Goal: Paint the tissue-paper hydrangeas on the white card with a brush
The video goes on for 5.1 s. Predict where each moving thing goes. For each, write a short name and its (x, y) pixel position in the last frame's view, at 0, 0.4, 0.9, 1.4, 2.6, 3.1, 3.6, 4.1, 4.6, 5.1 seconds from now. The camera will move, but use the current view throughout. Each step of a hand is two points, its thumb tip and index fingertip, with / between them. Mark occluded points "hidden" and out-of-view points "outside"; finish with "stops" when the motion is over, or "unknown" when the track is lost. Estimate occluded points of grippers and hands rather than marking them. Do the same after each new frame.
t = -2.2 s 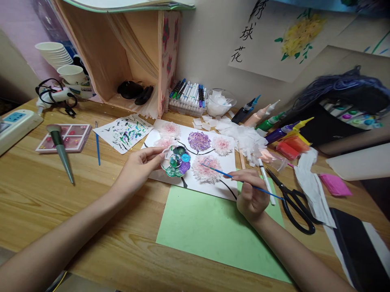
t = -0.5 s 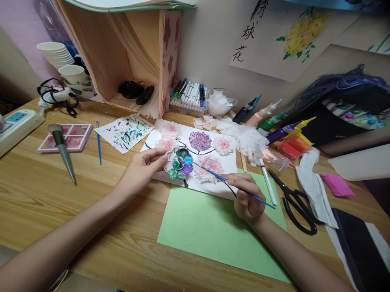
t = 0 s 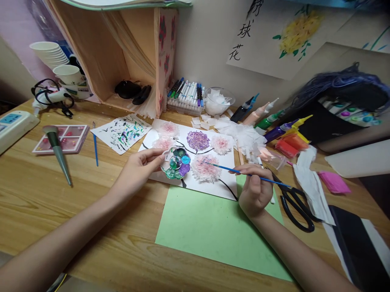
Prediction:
thin blue paintbrush: (247, 174) (243, 173) (243, 172) (246, 170) (229, 177) (246, 165) (241, 164) (243, 164) (233, 176) (229, 176)
right hand: (253, 175)/(243, 175) (249, 173)/(238, 173) (248, 172)/(237, 173) (254, 170)/(244, 171) (236, 183)/(227, 177) (257, 166)/(247, 165) (251, 163)/(243, 163) (254, 163)/(245, 162) (240, 180)/(231, 176) (236, 182)/(227, 176)

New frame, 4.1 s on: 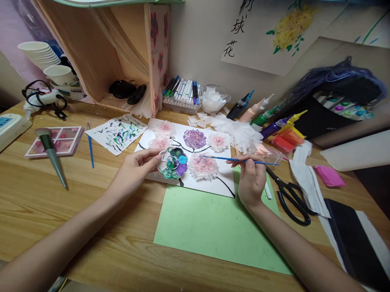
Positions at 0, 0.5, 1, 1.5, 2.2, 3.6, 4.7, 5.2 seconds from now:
thin blue paintbrush: (239, 161) (229, 174) (226, 173) (248, 161) (242, 163) (229, 173) (243, 155) (242, 155)
right hand: (250, 159)/(241, 159) (236, 177)/(227, 173) (232, 179)/(223, 173) (256, 161)/(248, 161) (250, 162)/(241, 162) (236, 179)/(226, 172) (255, 153)/(245, 154) (253, 153)/(242, 154)

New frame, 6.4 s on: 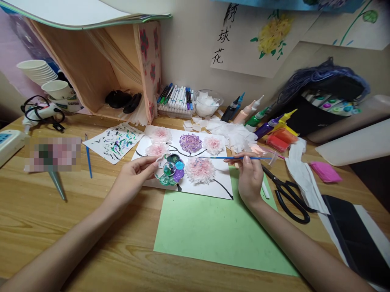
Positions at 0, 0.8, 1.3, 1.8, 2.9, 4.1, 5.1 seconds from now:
thin blue paintbrush: (235, 158) (237, 160) (235, 160) (223, 174) (234, 165) (240, 165) (236, 164)
right hand: (246, 156)/(237, 157) (248, 157)/(239, 158) (246, 156)/(236, 157) (232, 178)/(221, 175) (240, 165)/(229, 164) (248, 165)/(237, 165) (242, 165)/(232, 164)

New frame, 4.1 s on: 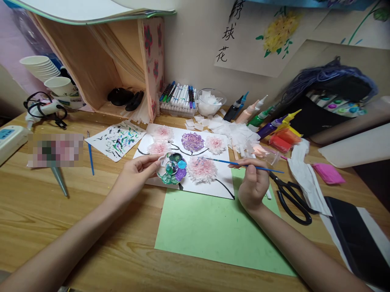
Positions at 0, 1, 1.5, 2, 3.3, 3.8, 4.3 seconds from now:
thin blue paintbrush: (243, 165) (239, 164) (250, 172) (233, 186) (237, 159) stops
right hand: (251, 165)/(240, 164) (245, 165)/(235, 163) (256, 173)/(246, 172) (237, 191)/(228, 186) (251, 157)/(240, 158) stops

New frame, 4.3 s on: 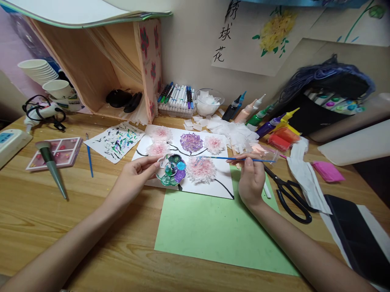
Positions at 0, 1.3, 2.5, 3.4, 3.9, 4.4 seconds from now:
thin blue paintbrush: (235, 160) (237, 161) (236, 161) (227, 180) (237, 167) (230, 164)
right hand: (248, 157)/(238, 158) (248, 161)/(236, 161) (249, 161)/(237, 161) (234, 184)/(224, 181) (246, 170)/(236, 167) (236, 165)/(226, 163)

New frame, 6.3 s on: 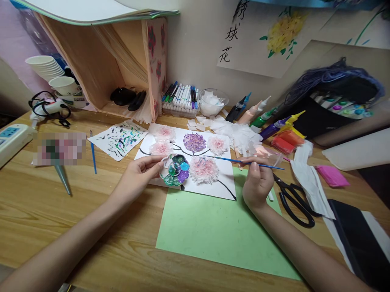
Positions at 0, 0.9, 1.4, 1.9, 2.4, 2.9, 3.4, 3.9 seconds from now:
thin blue paintbrush: (244, 162) (243, 161) (248, 162) (228, 181) (244, 156) stops
right hand: (255, 162)/(243, 162) (255, 160)/(243, 160) (259, 163)/(249, 162) (235, 186)/(225, 181) (259, 153)/(251, 155) (253, 154)/(246, 156) stops

